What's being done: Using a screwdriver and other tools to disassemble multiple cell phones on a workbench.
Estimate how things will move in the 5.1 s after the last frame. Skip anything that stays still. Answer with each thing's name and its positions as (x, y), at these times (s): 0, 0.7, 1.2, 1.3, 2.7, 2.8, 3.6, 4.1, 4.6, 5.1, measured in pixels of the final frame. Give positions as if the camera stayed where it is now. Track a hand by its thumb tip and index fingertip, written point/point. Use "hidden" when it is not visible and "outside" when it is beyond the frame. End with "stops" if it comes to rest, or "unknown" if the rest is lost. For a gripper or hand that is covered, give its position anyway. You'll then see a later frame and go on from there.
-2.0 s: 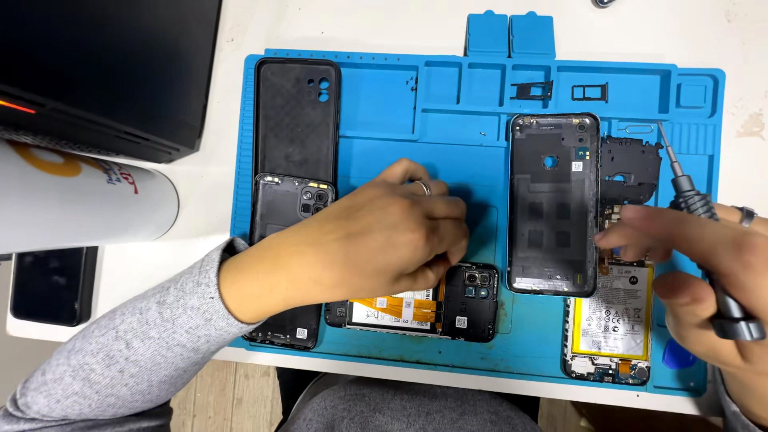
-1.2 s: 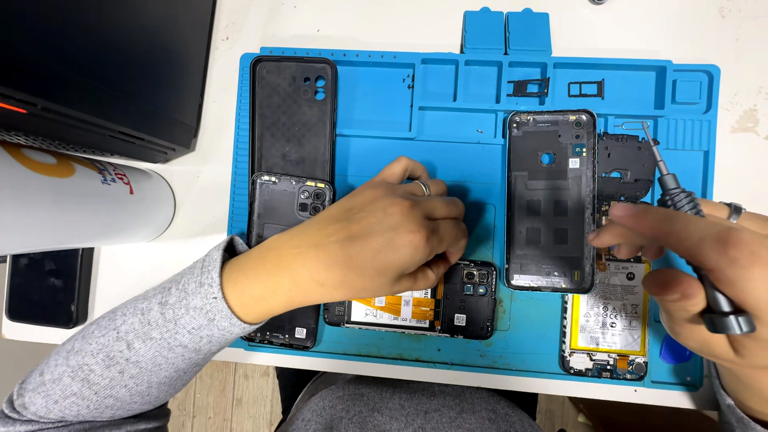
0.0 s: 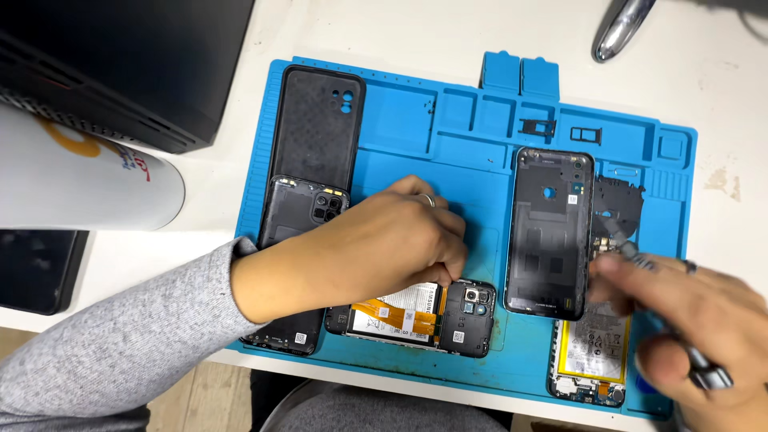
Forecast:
gray precision screwdriver: (650, 274) (630, 283) (628, 288) (630, 287) (640, 293) (640, 293) (639, 298) (642, 301) (643, 300) (641, 294)
left hand: (447, 278)/(443, 287) (405, 126)/(408, 116) (412, 88)/(409, 111) (412, 86)/(410, 108) (469, 283)/(469, 285) (469, 282)/(468, 286) (469, 280)/(465, 280) (466, 279)/(456, 288) (465, 284)/(465, 284) (477, 278)/(474, 280)
right hand: (664, 361)/(608, 265) (650, 286)/(610, 267) (651, 289)/(612, 270) (658, 291)/(614, 267) (672, 300)/(622, 267) (671, 301)/(627, 266) (673, 306)/(624, 269) (681, 314)/(625, 272) (685, 312)/(629, 275) (679, 309)/(631, 268)

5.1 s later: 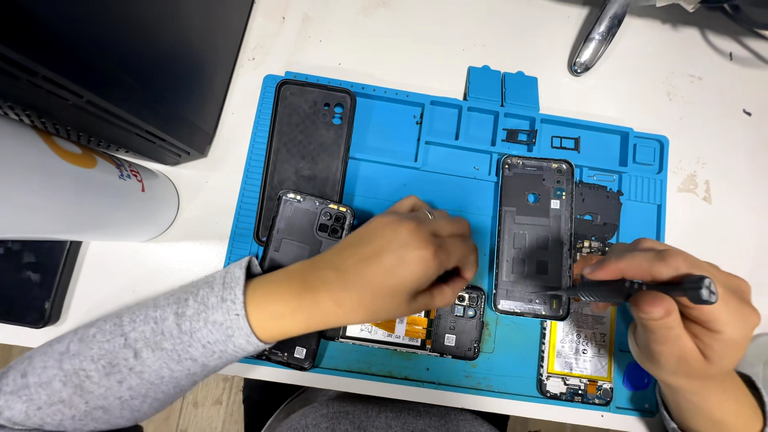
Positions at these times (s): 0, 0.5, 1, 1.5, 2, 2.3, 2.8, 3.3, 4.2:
left hand: (462, 281)/(460, 282) (441, 262)/(451, 262) (461, 258)/(476, 256) (468, 288)/(484, 280) (469, 289)/(483, 286) (466, 302)/(476, 292) (470, 300)/(472, 293) (460, 291)/(458, 286) (458, 286)/(458, 292)

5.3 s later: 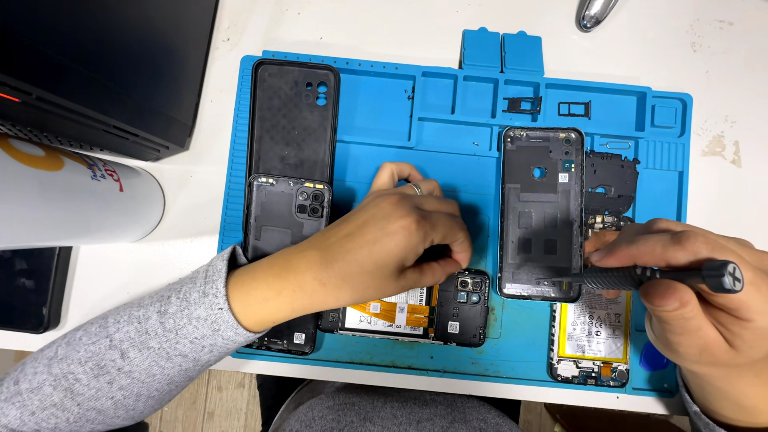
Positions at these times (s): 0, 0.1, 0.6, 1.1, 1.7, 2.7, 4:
left hand: (459, 264)/(456, 269) (460, 268)/(454, 272) (459, 277)/(452, 275) (453, 275)/(453, 274) (455, 261)/(442, 271) (452, 257)/(441, 267) (468, 274)/(444, 284)

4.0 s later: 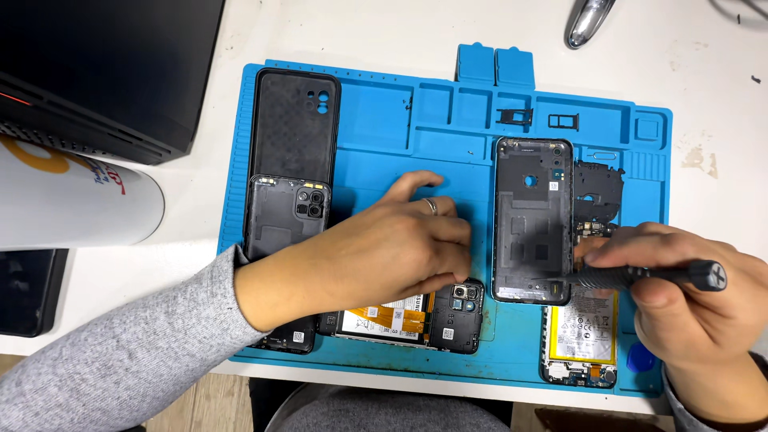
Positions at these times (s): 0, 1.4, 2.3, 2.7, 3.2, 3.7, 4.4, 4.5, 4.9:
gray precision screwdriver: (619, 277) (619, 281) (614, 280) (613, 278) (590, 314) (566, 318) (559, 315) (549, 305) (545, 270)
left hand: (464, 276)/(441, 286) (469, 268)/(449, 289) (465, 249)/(458, 259) (459, 257)/(471, 263) (464, 247)/(472, 227) (464, 257)/(474, 235) (466, 261)/(476, 238) (464, 249)/(474, 232) (463, 231)/(471, 231)
right hand: (654, 289)/(609, 256) (655, 294)/(608, 259) (652, 293)/(606, 255) (646, 292)/(601, 254) (614, 364)/(586, 304) (585, 363)/(567, 320) (572, 356)/(558, 318) (553, 345)/(552, 306) (530, 285)/(547, 246)

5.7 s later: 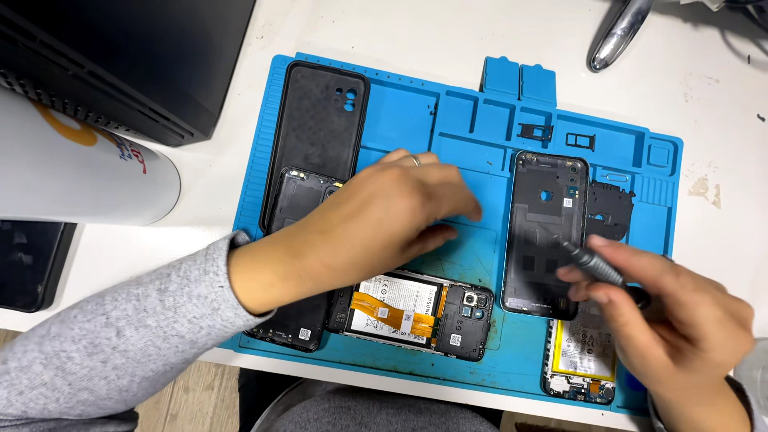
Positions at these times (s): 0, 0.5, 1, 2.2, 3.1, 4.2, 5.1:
gray precision screwdriver: (595, 265) (612, 260) (608, 258) (555, 289) (558, 288) (571, 283) (577, 273)
left hand: (449, 238)/(473, 220) (461, 262)/(446, 274) (478, 261)/(474, 271) (506, 251)/(516, 244) (510, 256)/(523, 246) (508, 253)/(525, 242) (491, 245)/(513, 228)
right hand: (593, 289)/(602, 246) (606, 278)/(618, 241) (601, 276)/(613, 238) (554, 306)/(554, 273) (561, 304)/(558, 271) (581, 302)/(572, 267) (586, 291)/(578, 257)

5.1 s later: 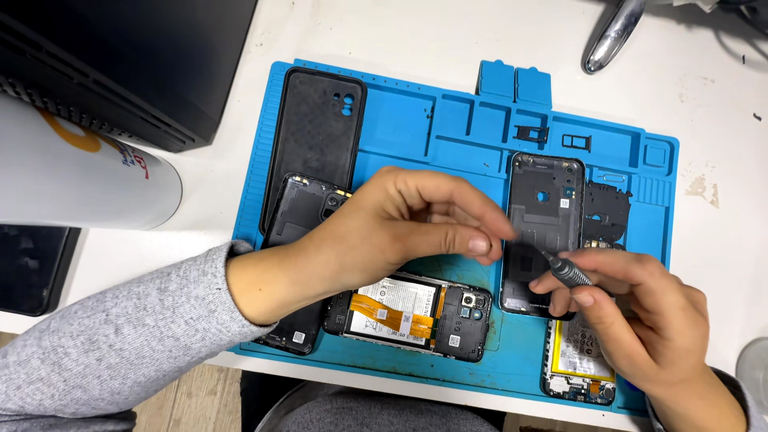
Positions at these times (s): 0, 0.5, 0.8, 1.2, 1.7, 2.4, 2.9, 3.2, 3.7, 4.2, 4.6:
gray precision screwdriver: (574, 276) (563, 283) (569, 282) (564, 282) (558, 285) (585, 249) (582, 248) (589, 248) (587, 257) stops
left hand: (486, 248)/(507, 232) (485, 262)/(497, 231) (481, 289)/(500, 276) (457, 285)/(486, 289) (470, 287)/(491, 285) (391, 122)/(402, 107) (381, 106)/(401, 128) (419, 102)/(417, 111) (478, 291)/(483, 298) (475, 296)/(477, 297) (478, 291)/(469, 303)
right hand: (582, 293)/(575, 260) (570, 301)/(565, 267) (570, 301)/(575, 264) (567, 307)/(579, 268) (565, 306)/(576, 273) (591, 260)/(593, 240) (589, 256)/(590, 238) (594, 257)/(602, 235) (593, 264)/(601, 241) stops

